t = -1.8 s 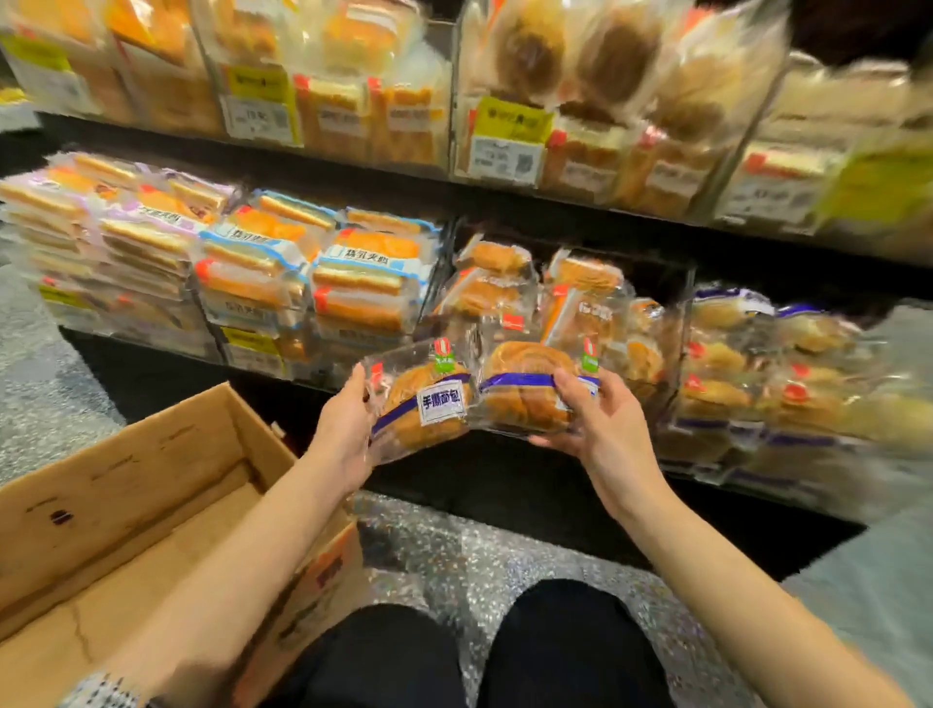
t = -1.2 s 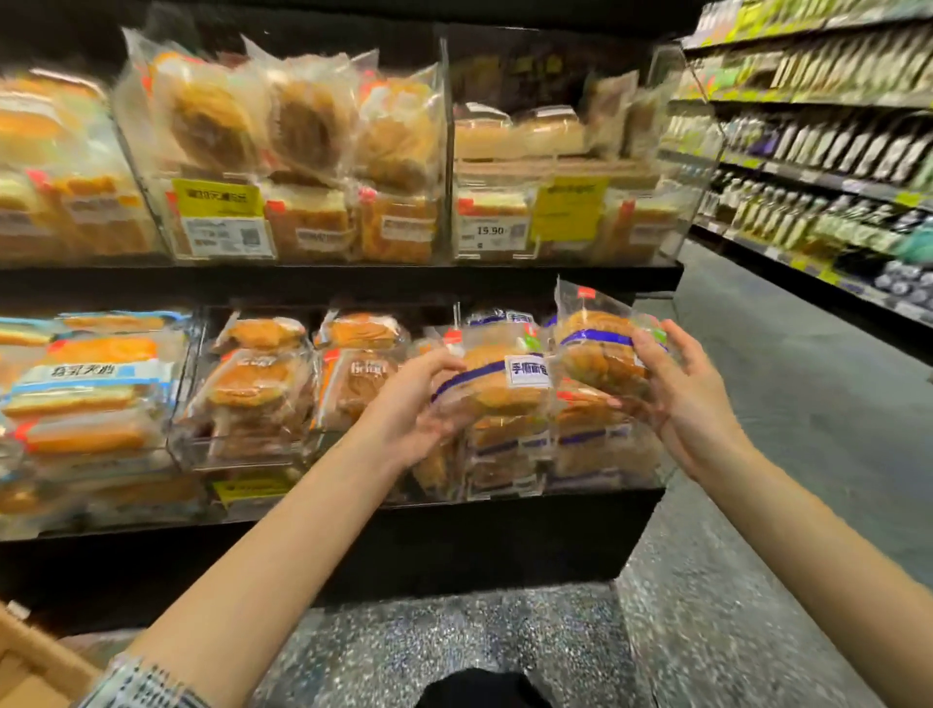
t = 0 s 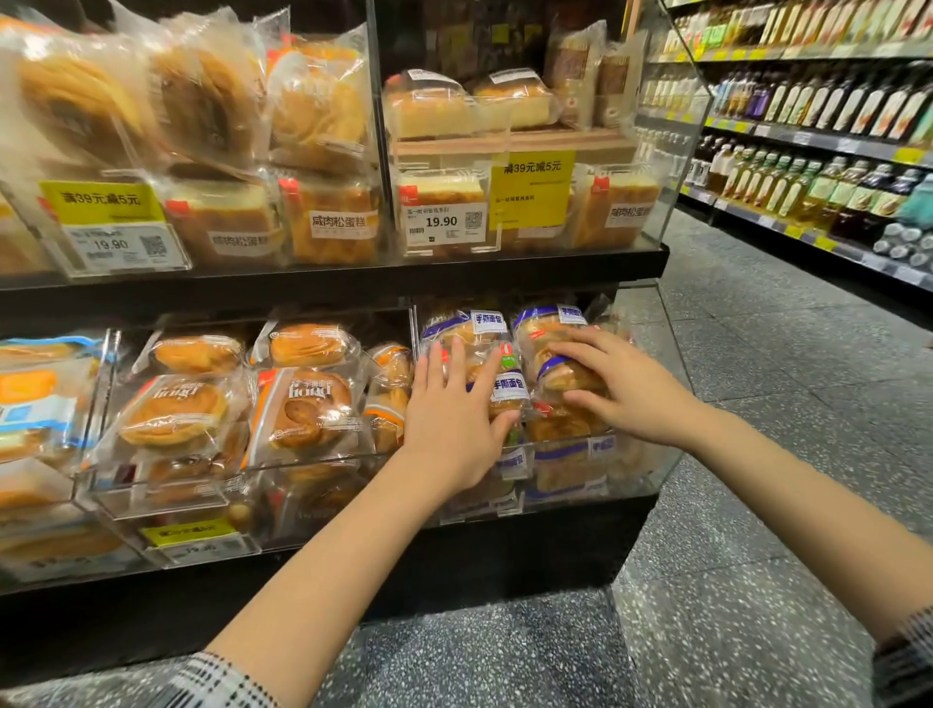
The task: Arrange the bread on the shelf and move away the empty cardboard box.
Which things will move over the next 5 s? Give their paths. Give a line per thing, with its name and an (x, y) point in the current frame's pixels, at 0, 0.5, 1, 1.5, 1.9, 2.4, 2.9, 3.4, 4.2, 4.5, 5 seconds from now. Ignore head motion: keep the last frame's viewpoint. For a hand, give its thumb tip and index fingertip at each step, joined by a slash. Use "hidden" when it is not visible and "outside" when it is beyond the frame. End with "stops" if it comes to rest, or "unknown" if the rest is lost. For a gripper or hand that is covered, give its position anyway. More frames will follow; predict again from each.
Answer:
left hand: (517, 399)/(498, 335) (512, 404)/(492, 336) (515, 416)/(482, 338) (193, 419)/(168, 360) (202, 447)/(194, 393) (23, 466)/(2, 401) outside outside outside outside outside
right hand: (559, 395)/(549, 346) (566, 387)/(548, 351) (545, 396)/(533, 323) (289, 441)/(254, 379) (290, 408)/(248, 367) (129, 436)/(96, 392) outside outside outside outside outside

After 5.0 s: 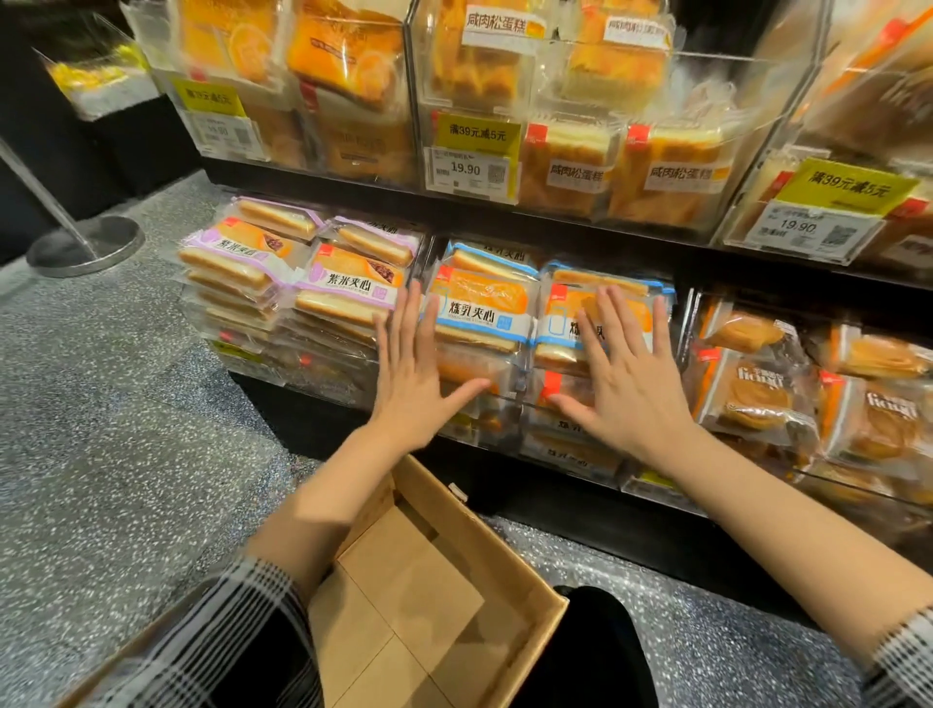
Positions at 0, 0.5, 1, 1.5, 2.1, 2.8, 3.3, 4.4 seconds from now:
left hand: (492, 370)/(435, 289) (461, 361)/(386, 303) (285, 346)/(247, 309) (263, 267)/(213, 261) (231, 257)/(231, 281) (513, 317)/(493, 254) (508, 387)/(499, 301) (349, 336)/(290, 306)
right hand: (549, 384)/(583, 306) (491, 372)/(519, 297) (344, 324)/(297, 289) (337, 320)/(289, 273) (331, 326)/(289, 283) (547, 309)/(536, 279) (563, 399)/(577, 347) (350, 315)/(322, 270)

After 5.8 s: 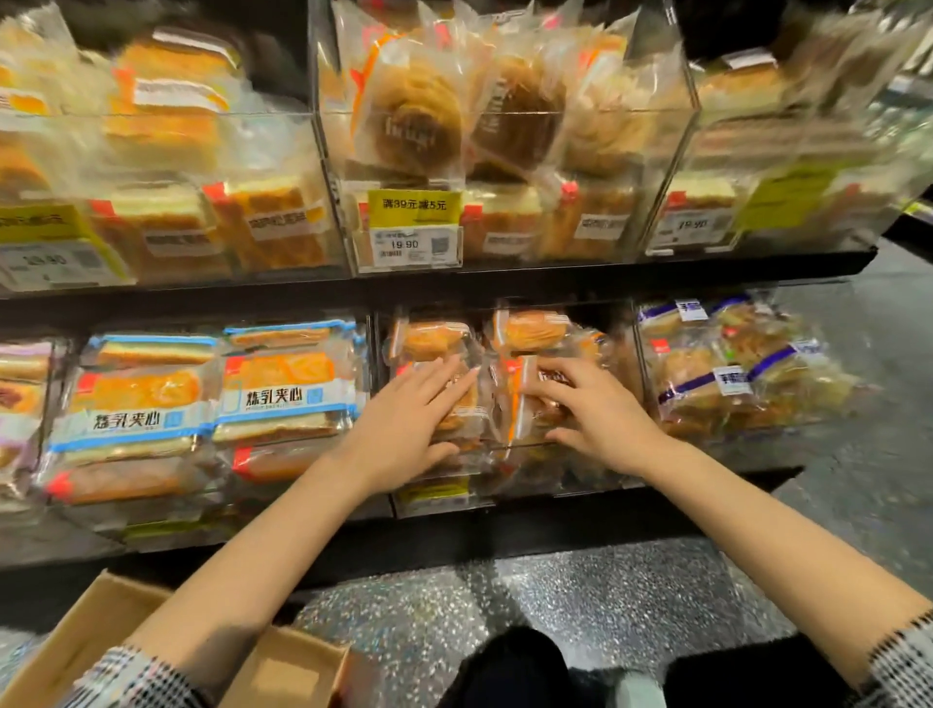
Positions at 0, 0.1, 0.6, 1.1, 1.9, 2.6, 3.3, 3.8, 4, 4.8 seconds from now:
bread pack with purple stripe: (780, 362) (780, 362) (780, 362) (780, 362) (780, 362) (780, 362) (770, 369) (761, 369) (760, 378) (760, 378)
left hand: (466, 441)/(475, 361) (464, 441)/(477, 365) (474, 349)/(452, 313) (479, 372)/(457, 336) (534, 445)/(511, 373) (688, 390)/(690, 332) (758, 420)/(732, 342) (758, 395)/(737, 320) (782, 315)/(763, 269) outside
right hand: (547, 437)/(521, 383) (555, 438)/(527, 393) (533, 349)/(526, 316) (507, 379)/(506, 347) (527, 429)/(526, 373) (745, 379)/(734, 326) (796, 419)/(773, 361) (816, 356)/(789, 347) (858, 272)/(824, 279) outside

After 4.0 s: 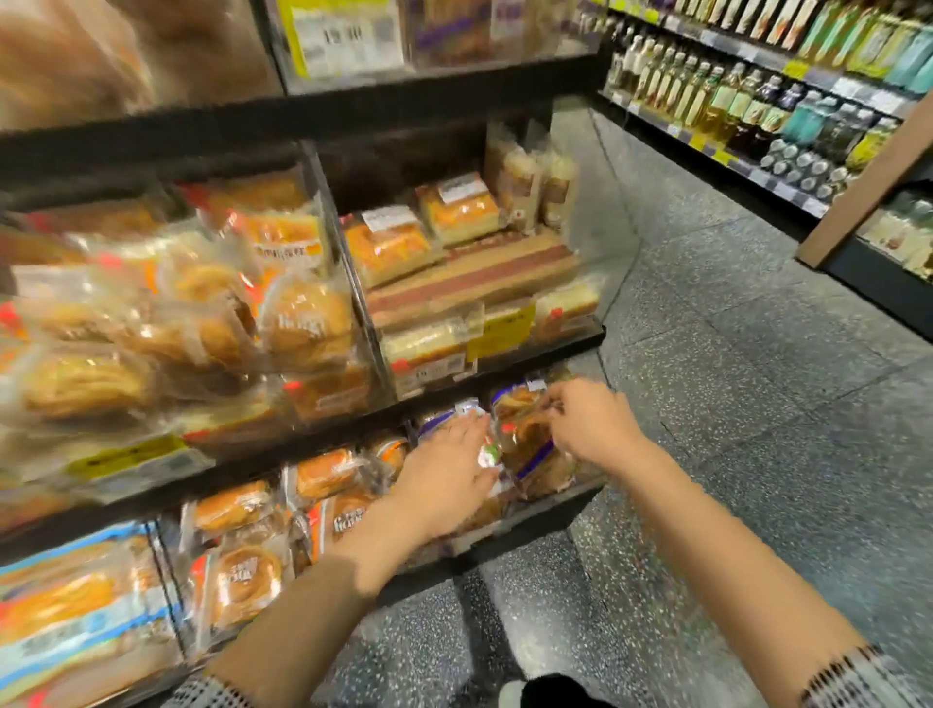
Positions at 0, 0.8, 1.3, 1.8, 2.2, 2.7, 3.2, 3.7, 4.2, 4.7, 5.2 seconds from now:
left hand: (495, 459)/(489, 403) outside outside outside outside outside outside outside outside outside unknown
right hand: (551, 406)/(537, 403) outside outside outside outside outside outside outside outside outside unknown

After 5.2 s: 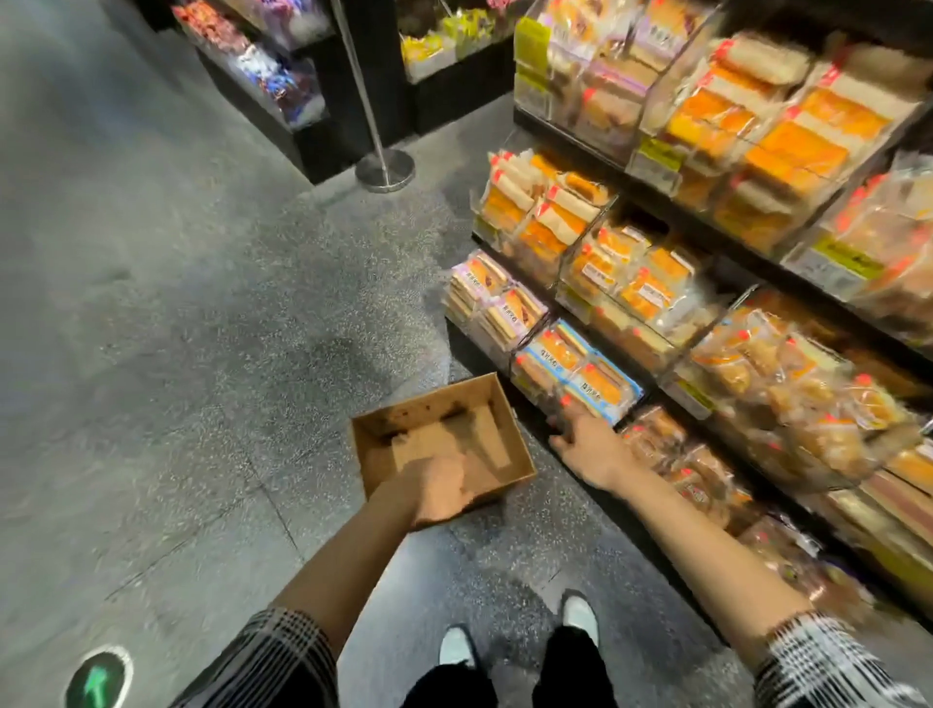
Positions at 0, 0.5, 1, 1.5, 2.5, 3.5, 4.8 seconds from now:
empty cardboard box: (442, 445) (442, 445) (442, 445) (439, 454) (451, 507) outside outside
left hand: (472, 487)/(467, 477) (382, 440)/(379, 445) (343, 428)/(351, 414) (359, 439)/(364, 411) (351, 463)/(339, 457) outside outside
right hand: (554, 438)/(551, 419) (451, 447)/(448, 446) (416, 466)/(414, 476) (397, 512)/(427, 527) (395, 631)/(393, 624) outside outside

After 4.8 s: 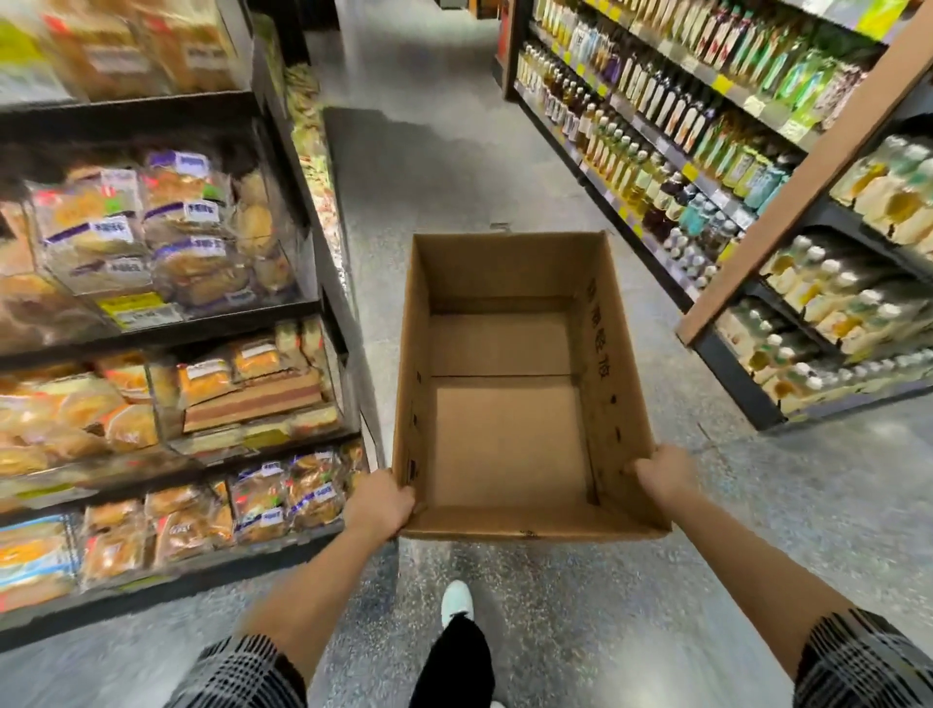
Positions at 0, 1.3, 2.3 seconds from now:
empty cardboard box: (518, 391) (441, 406) (427, 411)
left hand: (407, 486)/(400, 499) (401, 455)/(398, 435) (404, 476)/(405, 479)
right hand: (638, 469)/(637, 472) (501, 437)/(502, 435) (478, 435)/(480, 442)

